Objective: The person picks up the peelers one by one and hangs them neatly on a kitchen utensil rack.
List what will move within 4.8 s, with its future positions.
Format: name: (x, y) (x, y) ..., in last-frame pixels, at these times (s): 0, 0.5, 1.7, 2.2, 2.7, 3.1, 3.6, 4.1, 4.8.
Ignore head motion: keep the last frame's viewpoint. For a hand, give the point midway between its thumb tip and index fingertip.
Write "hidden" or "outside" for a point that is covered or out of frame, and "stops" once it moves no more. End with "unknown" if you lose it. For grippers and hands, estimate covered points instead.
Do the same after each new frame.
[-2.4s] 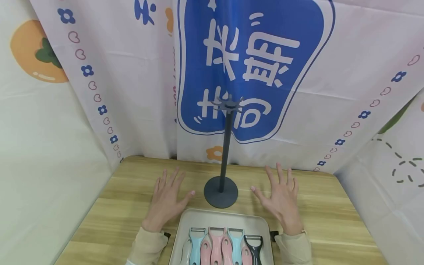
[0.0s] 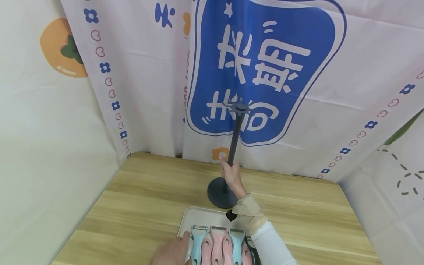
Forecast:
white peeler: (189, 247) (193, 244) (193, 205) (201, 169) (209, 148) (217, 137) (224, 127) (226, 126) (230, 127)
left hand: (184, 250) (186, 250) (188, 201) (195, 166) (204, 146) (210, 134) (217, 127) (220, 124) (225, 126)

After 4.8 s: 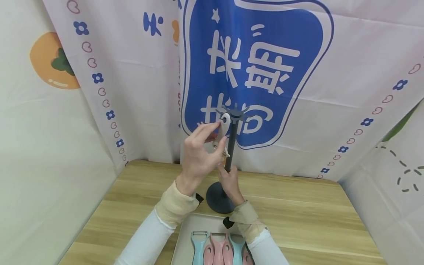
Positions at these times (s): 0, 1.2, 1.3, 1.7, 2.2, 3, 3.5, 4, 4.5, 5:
light blue peeler: (199, 250) (199, 250) (199, 250) (199, 250) (199, 250) (195, 256) (200, 243) (205, 212) (207, 181) (206, 150)
left hand: (217, 131) (214, 141) (213, 146) (209, 185) (201, 235) (191, 252) (193, 236) (198, 210) (202, 181) (201, 152)

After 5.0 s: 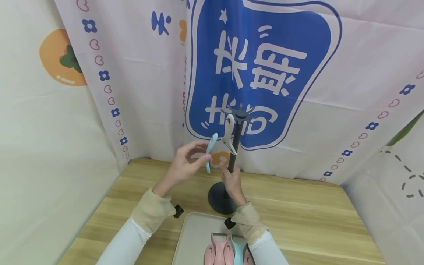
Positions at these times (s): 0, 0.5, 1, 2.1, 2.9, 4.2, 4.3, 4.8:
light blue peeler: (210, 150) (212, 125) (216, 123) (223, 126) stops
left hand: (205, 151) (206, 129) (209, 127) (216, 130) (210, 134) unknown

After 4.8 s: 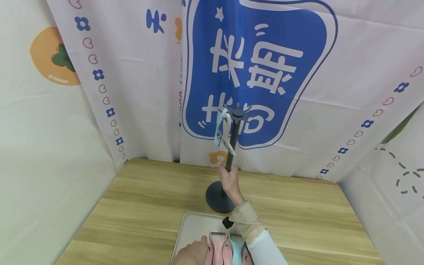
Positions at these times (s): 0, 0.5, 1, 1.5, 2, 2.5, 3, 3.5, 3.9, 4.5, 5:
pink peeler: (209, 255) (207, 253) (201, 237) (200, 214) (199, 199) (201, 182) (202, 152) (207, 134) (213, 122) (220, 113) (220, 113)
left hand: (200, 256) (199, 253) (196, 236) (196, 213) (196, 197) (197, 185) (196, 154) (203, 134) (208, 121) (214, 116) (214, 117)

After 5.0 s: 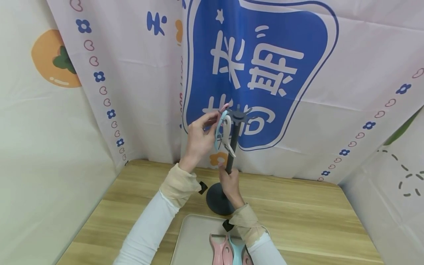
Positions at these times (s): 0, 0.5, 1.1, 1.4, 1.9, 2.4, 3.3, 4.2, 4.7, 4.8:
pink peeler: (221, 115) (222, 118) (223, 125) stops
pink peeler: (217, 251) (217, 251) (217, 251) (217, 251) (217, 251) (217, 251) (217, 251) (215, 256) (214, 238) (213, 229)
left hand: (214, 119) (215, 120) (215, 122) (213, 123) (206, 146) (208, 189) (218, 258) (208, 247) (208, 232) (209, 228)

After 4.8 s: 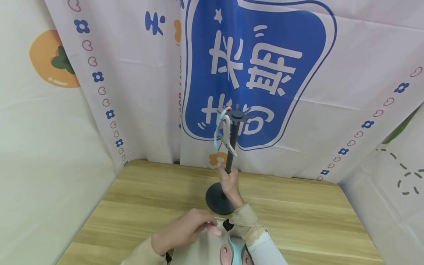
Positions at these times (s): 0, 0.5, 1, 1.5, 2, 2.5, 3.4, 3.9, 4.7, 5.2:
pink peeler: (213, 229) (208, 192) (208, 167) (212, 149) (216, 132) (223, 108) (234, 108) (235, 111) (239, 127) (239, 127)
left hand: (208, 227) (203, 192) (202, 171) (205, 150) (210, 130) (216, 116) (223, 116) (222, 122) (219, 121) (208, 129)

